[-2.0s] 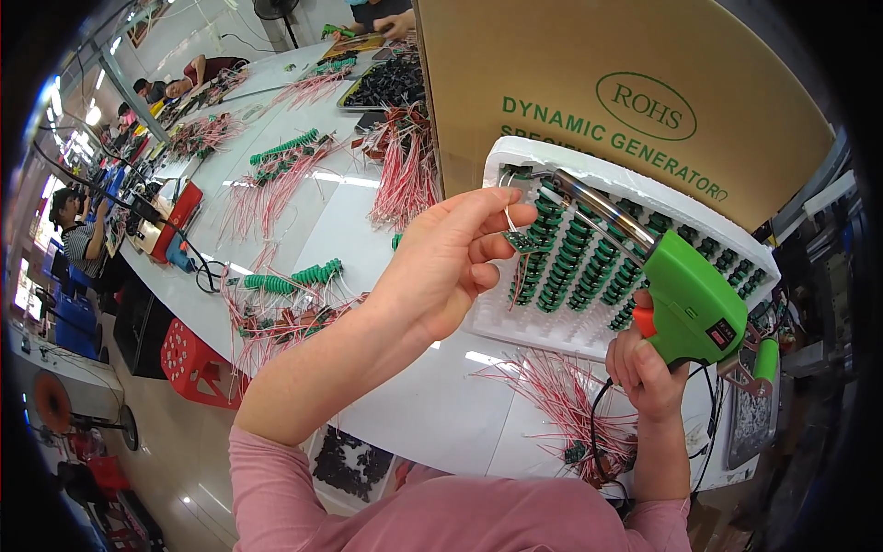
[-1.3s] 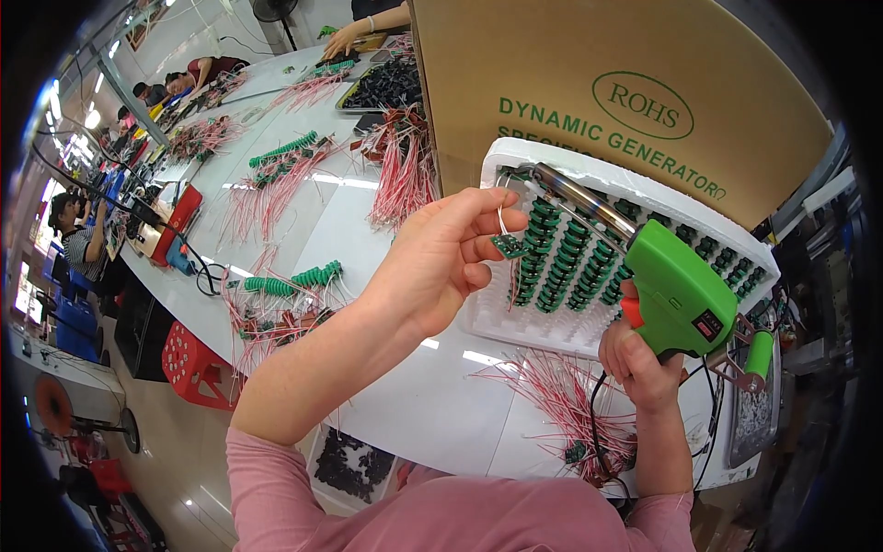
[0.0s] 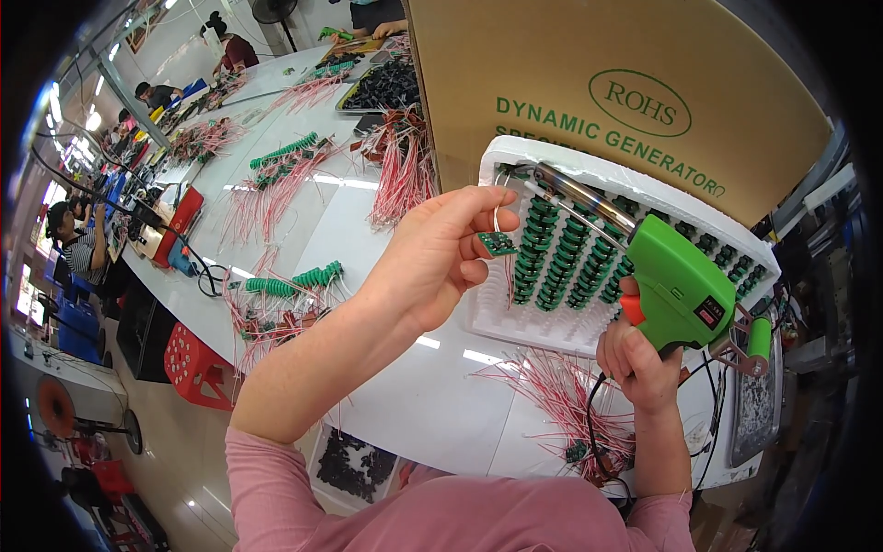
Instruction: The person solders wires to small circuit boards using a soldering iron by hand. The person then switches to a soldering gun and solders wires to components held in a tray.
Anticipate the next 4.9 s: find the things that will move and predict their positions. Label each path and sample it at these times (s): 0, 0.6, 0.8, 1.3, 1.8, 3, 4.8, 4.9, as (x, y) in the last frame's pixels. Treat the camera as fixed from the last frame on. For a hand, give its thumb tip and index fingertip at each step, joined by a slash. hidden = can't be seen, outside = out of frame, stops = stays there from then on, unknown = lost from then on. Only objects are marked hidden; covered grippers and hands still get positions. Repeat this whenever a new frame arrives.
green soldering gun: hidden (684, 282) (694, 290) (707, 311) (711, 315) (702, 421) (643, 403) (642, 401)
small circuit board with red and white wires: (497, 243) (498, 242) (497, 260) (495, 272) (495, 276) (513, 395) (502, 391) (502, 390)
round green component: (513, 171) (513, 171) (513, 171) (513, 171) (561, 195) (530, 349) (526, 329) (526, 329)
left hand: (499, 190)/(506, 201) (499, 190)/(506, 200) (511, 203)/(521, 211) (508, 212)/(517, 219) (521, 211)/(529, 215) (530, 368)/(527, 366) (510, 368)/(508, 357) (509, 366)/(508, 357)

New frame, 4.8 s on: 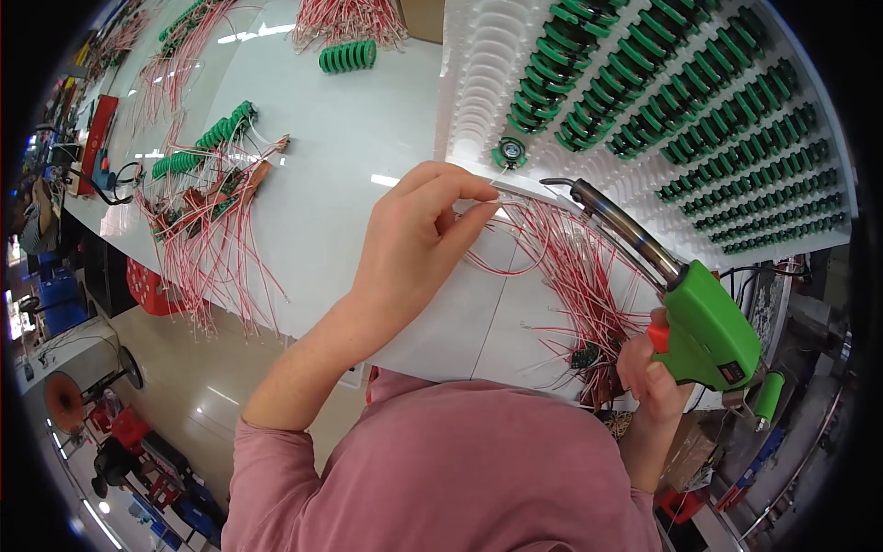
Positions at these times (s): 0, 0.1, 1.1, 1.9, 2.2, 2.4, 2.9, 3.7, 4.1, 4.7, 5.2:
green soldering gun: (700, 315) (697, 310) (684, 287) (681, 280) (681, 280) (682, 280) (683, 278) (682, 276) (681, 274) stops
small circuit board with red and white wires: (476, 258) (475, 257) (496, 245) stops
left hand: (489, 216)/(486, 197) (487, 213)/(486, 197) (515, 194)/(514, 193) unknown
right hand: (651, 364)/(652, 295) (652, 363)/(652, 294) (641, 346)/(630, 288) (643, 340)/(625, 283) (646, 338)/(625, 283) stops

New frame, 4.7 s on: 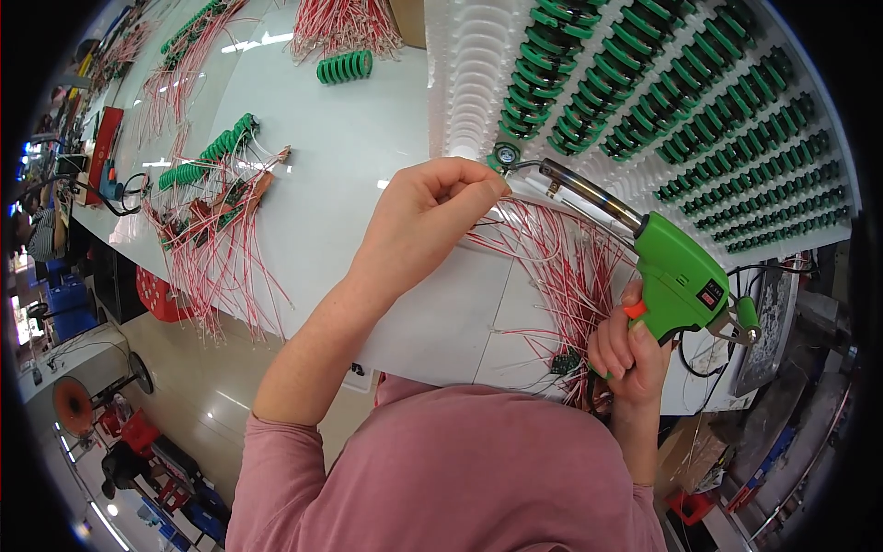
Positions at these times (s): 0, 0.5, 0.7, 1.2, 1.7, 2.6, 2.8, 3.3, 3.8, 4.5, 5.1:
green soldering gun: (671, 265) (671, 261) (675, 260) (671, 263) (690, 296) (599, 330) (598, 330) (595, 333) (593, 334) (586, 338) (588, 340)
right hand: (642, 320)/(622, 297) (644, 315)/(625, 294) (648, 316)/(629, 295) (642, 317)/(624, 295) (647, 355)/(646, 315) (614, 340)/(623, 308) (616, 339)/(623, 304) (617, 336)/(623, 303) (616, 337)/(622, 304) (618, 334)/(620, 309) (623, 334)/(622, 304)

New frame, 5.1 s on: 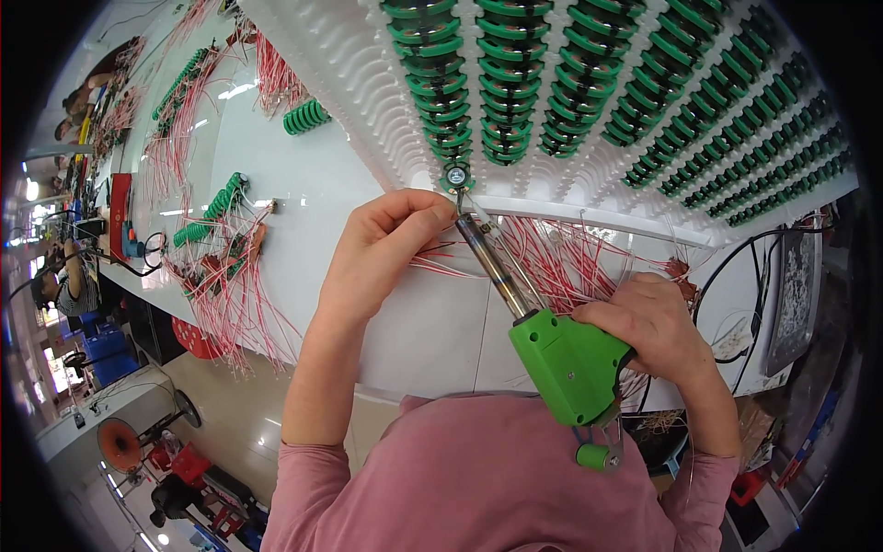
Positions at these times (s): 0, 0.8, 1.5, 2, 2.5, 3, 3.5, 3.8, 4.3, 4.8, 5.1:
green soldering gun: (556, 348) (565, 353) (623, 363) (637, 359) (644, 358) (642, 356) (644, 349) (646, 341) (650, 339) (666, 333) (686, 321)
small circuit board with red and white wires: (428, 259) (427, 263) (423, 278) (431, 284) (434, 286) (433, 286) (432, 286) (431, 285) (424, 293) (428, 305) (430, 309)
left hand: (440, 211)/(452, 213) (441, 215)/(453, 216) (433, 229)/(448, 231) (439, 241)/(455, 240) (440, 245)/(455, 244) unknown
right hand: (600, 336)/(586, 308) (601, 349)/(584, 310) (611, 375)/(613, 338) (620, 372)/(620, 339) (621, 378)/(625, 337) (616, 376)/(622, 335) (619, 371)/(627, 328) (626, 354)/(630, 318) (628, 347)/(630, 317) (622, 361)/(625, 327) (636, 361)/(634, 328)

